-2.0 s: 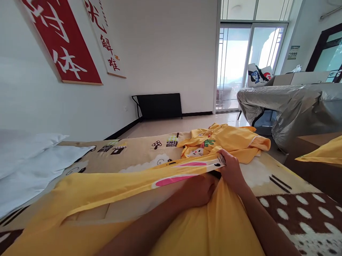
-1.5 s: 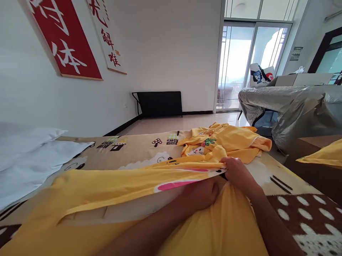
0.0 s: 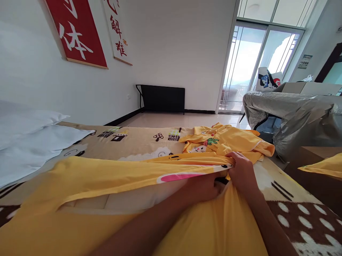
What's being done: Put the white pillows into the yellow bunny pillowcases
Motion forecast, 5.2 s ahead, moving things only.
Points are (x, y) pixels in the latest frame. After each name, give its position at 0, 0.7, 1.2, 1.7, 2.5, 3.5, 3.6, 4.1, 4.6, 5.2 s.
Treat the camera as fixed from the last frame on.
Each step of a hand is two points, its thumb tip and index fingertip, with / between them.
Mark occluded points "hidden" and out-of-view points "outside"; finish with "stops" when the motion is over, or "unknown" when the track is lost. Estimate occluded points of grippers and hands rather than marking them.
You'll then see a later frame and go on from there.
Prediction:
left hand: (221, 186)/(230, 174) (219, 187)/(228, 184) (218, 166)/(221, 162) (222, 171)/(224, 161) (224, 178)/(225, 167) (221, 177)/(224, 165) stops
right hand: (234, 169)/(225, 157) (229, 167)/(222, 157) (227, 169)/(221, 158) (232, 167)/(223, 157) (231, 167)/(223, 156) (235, 168)/(224, 151) (235, 168)/(223, 150) (237, 169)/(226, 157) (234, 168)/(223, 153) (232, 167)/(225, 160)

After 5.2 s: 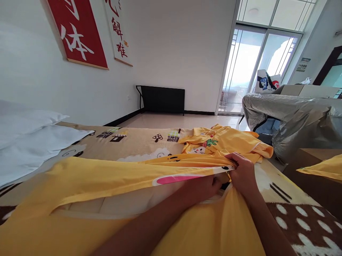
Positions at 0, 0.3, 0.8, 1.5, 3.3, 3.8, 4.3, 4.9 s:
yellow bunny pillowcase: (147, 201) (148, 202) (148, 202) (148, 203) (144, 198) (140, 200) (138, 202) (137, 200)
white pillow: (128, 202) (130, 202) (128, 202) (128, 202) (125, 213) (119, 214) (113, 219) (112, 219)
left hand: (220, 179)/(223, 168) (219, 180)/(222, 170) (219, 178)/(225, 169) (219, 179)/(225, 171) (218, 210)/(218, 209) (213, 190)/(213, 192) (198, 212)/(201, 216) (222, 202)/(224, 195)
right hand: (230, 169)/(223, 161) (229, 168)/(222, 161) (227, 169)/(219, 162) (226, 171)/(219, 169) (219, 167)/(222, 170) (220, 160)/(221, 163) (227, 156)/(227, 162) (219, 157)/(219, 159)

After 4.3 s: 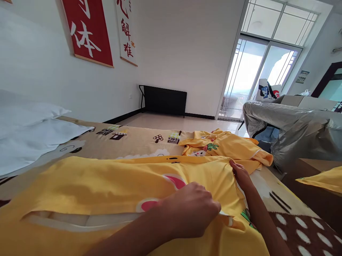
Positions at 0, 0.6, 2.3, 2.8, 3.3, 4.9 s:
yellow bunny pillowcase: (139, 203) (137, 201) (74, 247) (70, 197) (92, 195) (149, 198)
left hand: (202, 217)/(204, 221) (224, 208)/(227, 201) outside unknown
right hand: (229, 161)/(229, 167) (222, 162)/(221, 163) unknown

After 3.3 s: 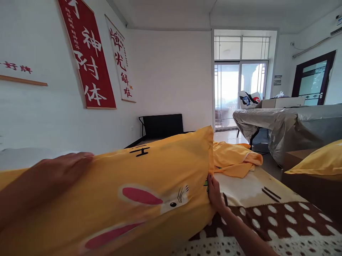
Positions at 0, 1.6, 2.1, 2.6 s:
yellow bunny pillowcase: (123, 199) (153, 181) (145, 197) (131, 197)
left hand: (106, 156)/(109, 154) (196, 132)/(182, 135) (152, 166)/(148, 160) (118, 165)/(111, 172)

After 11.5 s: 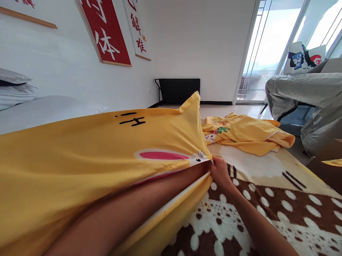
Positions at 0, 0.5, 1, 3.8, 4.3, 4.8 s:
yellow bunny pillowcase: (107, 174) (123, 177) (114, 177) (187, 184) (189, 177) (188, 177)
white pillow: hidden hidden hidden (173, 152) (162, 156) (162, 156)
right hand: (209, 163)/(208, 168) (212, 157)/(208, 155) (213, 153)/(209, 154) (273, 174)/(272, 175) (217, 151)/(216, 151) (238, 164)/(229, 157)

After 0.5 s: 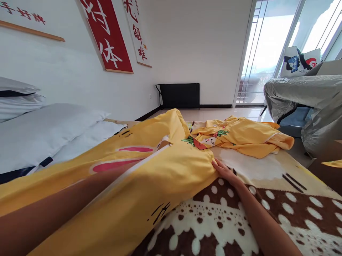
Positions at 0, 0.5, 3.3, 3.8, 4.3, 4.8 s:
yellow bunny pillowcase: (126, 181) (119, 181) (188, 187) (190, 180) stops
white pillow: hidden hidden (174, 155) (163, 159) stops
right hand: (212, 160)/(209, 158) (212, 156)/(209, 156) (272, 175)/(272, 177) (217, 154)/(216, 154) (238, 166)/(229, 159) (238, 167)/(231, 161)

